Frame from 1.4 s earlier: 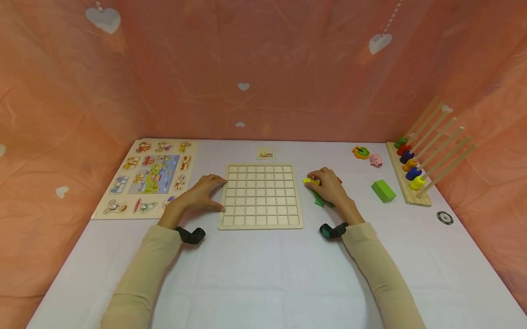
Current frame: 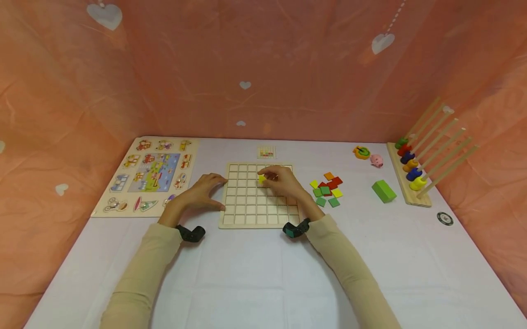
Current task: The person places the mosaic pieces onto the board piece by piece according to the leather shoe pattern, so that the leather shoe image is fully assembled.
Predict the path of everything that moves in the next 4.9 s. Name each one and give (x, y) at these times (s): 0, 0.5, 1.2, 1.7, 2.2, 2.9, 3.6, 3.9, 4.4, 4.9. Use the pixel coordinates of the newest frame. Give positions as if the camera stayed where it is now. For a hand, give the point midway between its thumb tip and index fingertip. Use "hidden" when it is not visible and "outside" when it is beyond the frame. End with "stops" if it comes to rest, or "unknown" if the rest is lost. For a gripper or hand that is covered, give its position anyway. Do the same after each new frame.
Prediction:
yellow quarter-circle tile: (262, 178) (242, 183) (241, 192) stops
yellow quarter-circle tile: (315, 184) (315, 184) (315, 184) (315, 184) (315, 184) (314, 184) (313, 181) (307, 179) (276, 183) (260, 188)
right hand: (257, 178) (239, 183) (236, 189) (239, 186) (278, 174) (311, 180) (309, 182) (302, 180) (272, 181) (256, 185)

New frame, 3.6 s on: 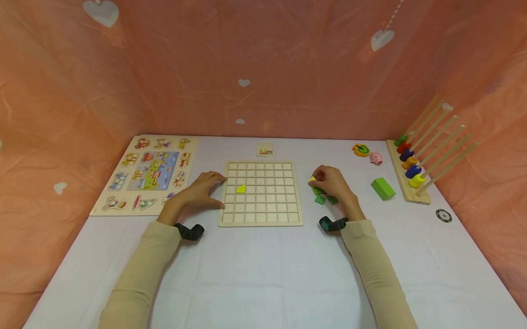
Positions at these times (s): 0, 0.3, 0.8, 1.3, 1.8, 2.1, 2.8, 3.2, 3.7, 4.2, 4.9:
yellow quarter-circle tile: (312, 179) (306, 177) (275, 182) (259, 186) stops
orange square tile: (328, 173) (328, 173) (328, 173) (328, 173) (328, 173) (328, 173) (328, 173) (328, 173) (315, 173) (272, 184) (241, 198)
right hand: (308, 180) (301, 178) (271, 179) (255, 184) (255, 187) (258, 184) (315, 171) (325, 173) (311, 173) (268, 186) (237, 200)

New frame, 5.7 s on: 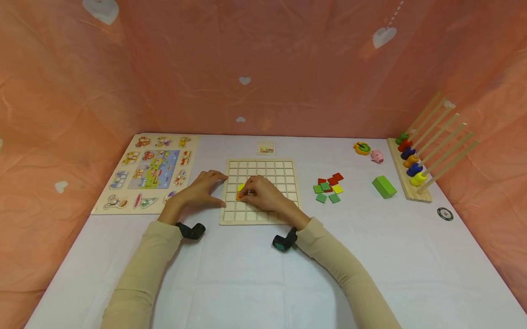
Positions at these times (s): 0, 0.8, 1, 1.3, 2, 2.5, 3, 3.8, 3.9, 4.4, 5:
yellow square tile: (337, 189) hidden hidden hidden (338, 182) (290, 183) (260, 195) (249, 197) stops
right hand: (237, 199) (299, 181) (316, 180) (330, 185) (334, 184) (287, 184) (255, 196) (247, 198) (247, 199) (259, 189) (308, 182)

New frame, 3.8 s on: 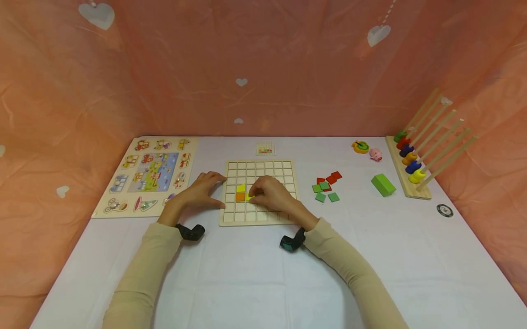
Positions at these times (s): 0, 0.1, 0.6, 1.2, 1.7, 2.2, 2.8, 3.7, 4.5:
green square tile: (324, 186) (324, 186) (324, 186) (324, 186) (324, 186) (315, 183) (256, 198) (238, 206) (240, 206)
right hand: (246, 199) (246, 199) (258, 189) (307, 182) (320, 186) (312, 185) (253, 200) (236, 210) (278, 186)

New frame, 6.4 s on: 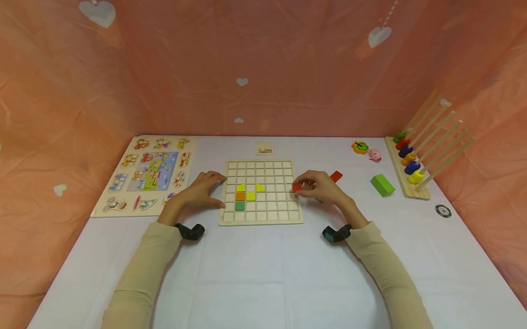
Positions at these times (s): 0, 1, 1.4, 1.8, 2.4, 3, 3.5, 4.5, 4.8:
red square tile: (296, 187) (252, 208) stops
red square tile: (333, 178) (333, 178) (333, 178) (333, 178) (333, 178) (332, 180) (301, 182) (261, 205) (261, 205)
right hand: (293, 190) (248, 209) (247, 208) (271, 186) (323, 175) (327, 179) (296, 184) (258, 209) (258, 209)

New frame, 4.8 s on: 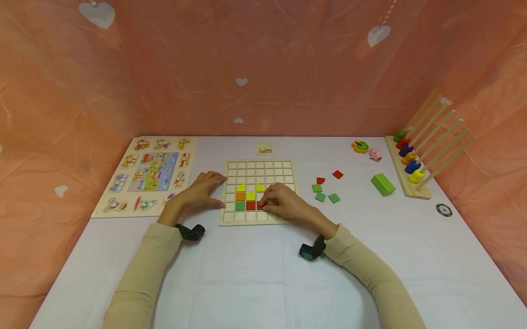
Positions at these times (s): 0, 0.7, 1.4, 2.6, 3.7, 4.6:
green square tile: (320, 196) (320, 196) hidden (320, 195) (271, 206) (272, 205)
right hand: (258, 209) (256, 208) (301, 187) (315, 196) (267, 208) (303, 191)

